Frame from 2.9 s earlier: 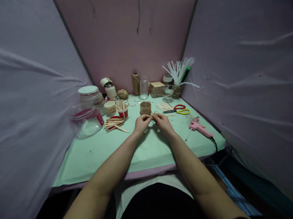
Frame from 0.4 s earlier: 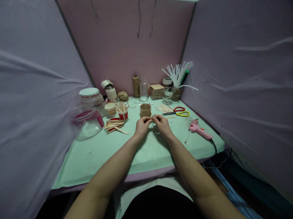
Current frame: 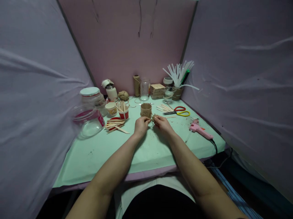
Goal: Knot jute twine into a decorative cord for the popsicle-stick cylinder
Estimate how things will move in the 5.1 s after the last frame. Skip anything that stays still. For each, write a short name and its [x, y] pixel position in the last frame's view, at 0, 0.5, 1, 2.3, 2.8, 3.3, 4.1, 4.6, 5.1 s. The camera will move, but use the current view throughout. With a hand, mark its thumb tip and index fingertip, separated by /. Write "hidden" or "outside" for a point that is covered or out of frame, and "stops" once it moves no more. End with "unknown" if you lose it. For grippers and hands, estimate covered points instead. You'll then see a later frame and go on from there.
left hand: [150, 121]/[151, 120] [153, 120]/[152, 121] [152, 120]/[152, 121] [156, 119]/[154, 122] [152, 118]/[152, 119] [153, 120]/[154, 119] [155, 121]/[155, 120] [154, 120]/[154, 121] [158, 128]/[156, 126]
right hand: [153, 117]/[155, 121] [154, 116]/[154, 118] [153, 117]/[154, 119] [155, 119]/[154, 120] [154, 119]/[152, 115] [155, 117]/[155, 119] [152, 118]/[151, 120] [153, 116]/[152, 119] [157, 115]/[155, 116]

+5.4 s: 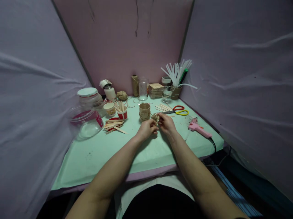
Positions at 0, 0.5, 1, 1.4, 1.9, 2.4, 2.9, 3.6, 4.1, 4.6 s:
knotted jute twine cord: [156, 120] [153, 121] [151, 123] [150, 123] [151, 118] stops
left hand: [159, 129]/[156, 126] [153, 116]/[154, 119] [152, 119]/[152, 118] [150, 116]/[149, 117] [151, 117]/[151, 116] [151, 118]/[152, 117] [152, 118]/[152, 118] [151, 118]/[151, 118] [153, 120]/[154, 119] [151, 118]/[152, 119]
right hand: [158, 113]/[158, 115] [156, 113]/[154, 115] [151, 119]/[152, 116] [149, 123]/[151, 119] [153, 118]/[153, 115] [153, 117]/[153, 119] [153, 117]/[152, 120] [152, 118]/[153, 118] [154, 115]/[157, 115] [153, 116]/[156, 115]

